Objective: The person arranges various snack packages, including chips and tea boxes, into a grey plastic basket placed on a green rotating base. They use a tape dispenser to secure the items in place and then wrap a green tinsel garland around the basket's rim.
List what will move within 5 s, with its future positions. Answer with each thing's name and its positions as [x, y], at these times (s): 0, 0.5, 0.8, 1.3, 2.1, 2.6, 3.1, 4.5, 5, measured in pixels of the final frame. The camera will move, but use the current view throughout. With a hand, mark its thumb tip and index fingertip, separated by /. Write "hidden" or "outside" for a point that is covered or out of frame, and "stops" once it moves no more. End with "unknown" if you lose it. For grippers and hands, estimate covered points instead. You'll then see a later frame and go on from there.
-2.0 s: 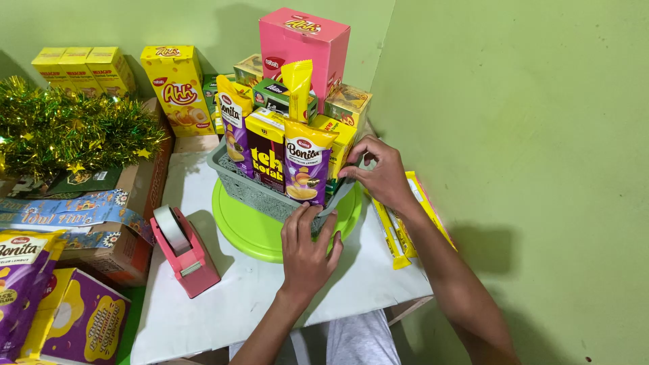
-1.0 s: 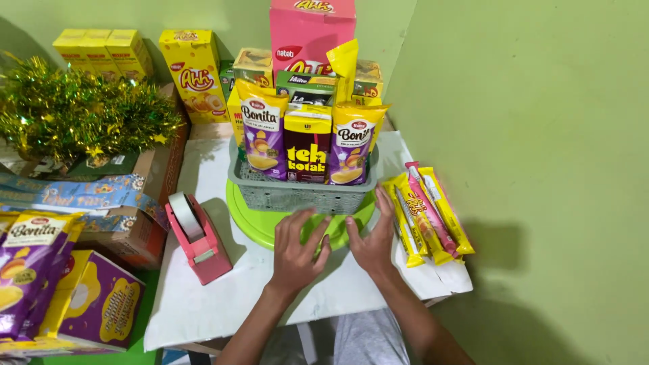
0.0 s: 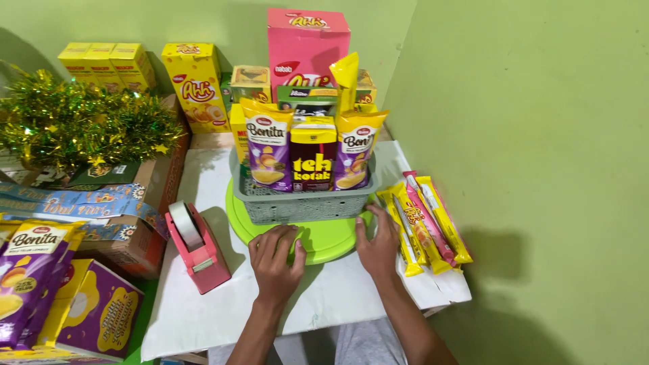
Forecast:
grey plastic basket of snacks: [304, 198] [304, 198] [304, 198] [304, 200] [290, 201] [294, 201] [297, 200] stops
purple and yellow Bonita packet: [268, 145] [268, 145] [268, 145] [268, 154] [233, 158] [236, 161] [247, 162] [251, 163] [246, 172]
left hand: [295, 239]/[298, 232] [291, 238]/[294, 231] [303, 240]/[308, 233] [262, 224]/[268, 216] [260, 193]/[260, 186] [269, 196]/[267, 190] [275, 199]/[271, 191] [266, 200]/[260, 195] [261, 194]/[253, 167]
right hand: [357, 221]/[366, 208] [354, 222]/[367, 205] [350, 225]/[353, 218] [307, 186]/[301, 184] [305, 177]/[296, 173] [308, 173]/[312, 175] [328, 188]/[321, 177] [316, 187]/[311, 173] [304, 197]/[302, 180]

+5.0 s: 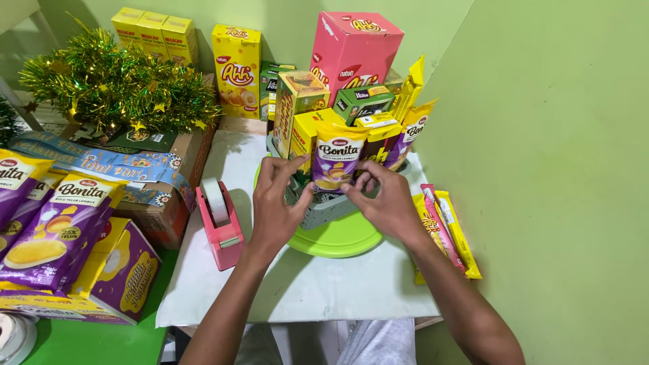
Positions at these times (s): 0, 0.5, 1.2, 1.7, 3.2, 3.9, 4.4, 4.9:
purple and yellow Bonita packet: [338, 157] [320, 155] [332, 155] [368, 184] [348, 205] stops
left hand: [309, 183]/[308, 155] [311, 182]/[299, 153] [300, 182]/[295, 152] [295, 184]/[292, 161] [334, 229]/[325, 221] [327, 223]/[326, 223] [325, 229]/[321, 214] [326, 231]/[317, 206]
right hand: [348, 192]/[347, 175] [334, 182]/[341, 170] [341, 180]/[347, 173] [366, 210]/[370, 202] [364, 222]/[363, 222] [366, 223]/[365, 221] [363, 225]/[365, 215] [363, 236]/[373, 212]

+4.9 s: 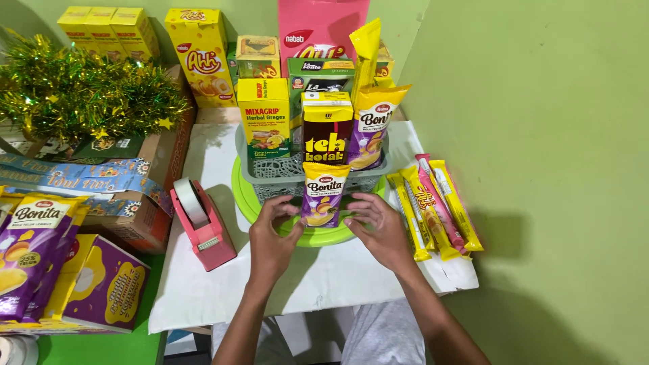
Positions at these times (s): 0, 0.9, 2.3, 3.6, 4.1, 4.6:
long yellow Ahh snack stick packet: [408, 216] [408, 216] [320, 279] [283, 86] [291, 100] [288, 99]
left hand: [303, 223]/[291, 197] [411, 253]/[416, 234] [281, 262]/[300, 252] [254, 158]/[251, 134] [270, 160]/[273, 142] [285, 163]/[275, 145]
right hand: [344, 224]/[353, 195] [437, 239]/[445, 226] [344, 301]/[350, 275] [279, 68]/[284, 37] [284, 70]/[281, 22] [276, 43]/[272, 13]

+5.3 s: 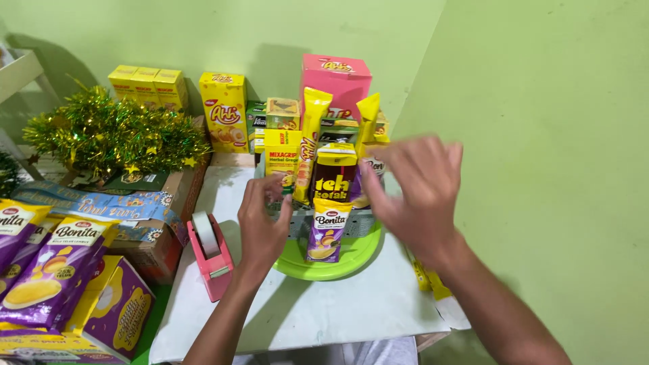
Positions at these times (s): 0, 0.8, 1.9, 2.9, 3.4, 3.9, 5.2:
strip of clear tape: hidden hidden [223, 278] [227, 294] [226, 291] [234, 301] [307, 184]
left hand: [285, 196]/[280, 175] [203, 268]/[206, 273] [231, 277]/[231, 284] [224, 291]/[222, 292] [226, 288]/[214, 302] [226, 298]/[226, 294] [298, 186]/[298, 181]
right hand: [364, 160]/[369, 156] [226, 298]/[232, 260] [230, 285]/[227, 260] [231, 293]/[227, 297] [229, 297]/[224, 300] [240, 306]/[250, 309] [318, 184]/[321, 178]

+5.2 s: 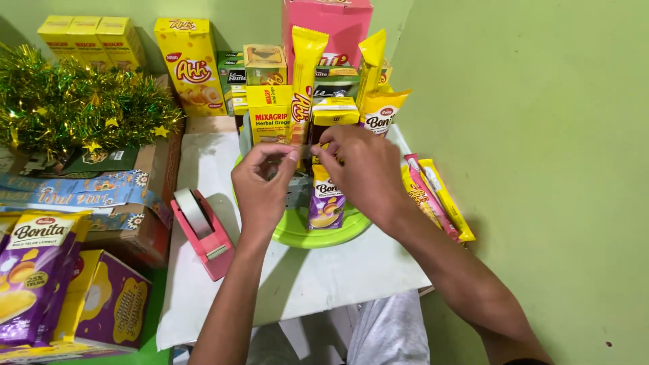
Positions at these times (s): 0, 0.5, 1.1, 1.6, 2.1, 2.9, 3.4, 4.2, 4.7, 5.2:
left hand: [295, 154]/[294, 148] [301, 153]/[299, 148] [304, 157]/[302, 152] [302, 157]/[297, 154] [300, 154]/[296, 150] [299, 151]/[295, 148] [300, 149]/[290, 142] [294, 137]/[283, 132] [296, 144]/[285, 141] [262, 203]/[263, 204]
right hand: [318, 150]/[321, 142] [331, 154]/[332, 143] [328, 152]/[328, 152] [323, 148]/[327, 151] [322, 145]/[328, 151] [317, 141]/[328, 135] [319, 142]/[325, 134] [319, 143]/[325, 136] [321, 143]/[328, 135] [300, 242]/[312, 232]

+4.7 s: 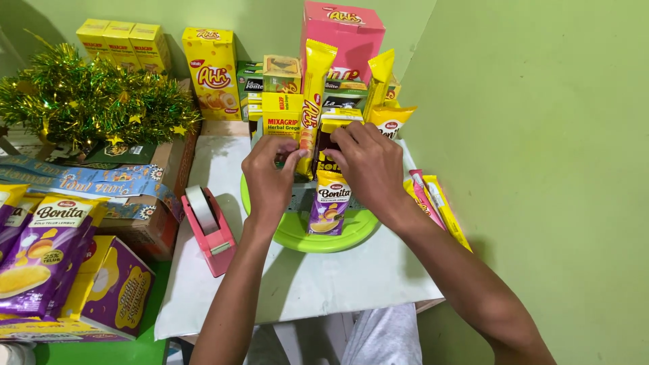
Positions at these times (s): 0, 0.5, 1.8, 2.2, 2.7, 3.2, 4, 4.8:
strip of clear tape: hidden hidden [224, 240] [230, 251] [232, 259] [233, 262] [235, 261] [235, 280]
left hand: [305, 149]/[295, 146] [269, 201]/[270, 203] [221, 232]/[224, 237] [231, 248]/[235, 254] [233, 252]/[238, 257] [234, 253]/[237, 256] [235, 257]/[210, 257] [233, 277]/[228, 268]
right hand: [328, 150]/[336, 143] [302, 240]/[314, 232] [228, 262]/[229, 236] [229, 263]/[231, 237] [233, 258]/[232, 264] [237, 261]/[232, 267] [239, 265]/[234, 268] [236, 287]/[236, 285]

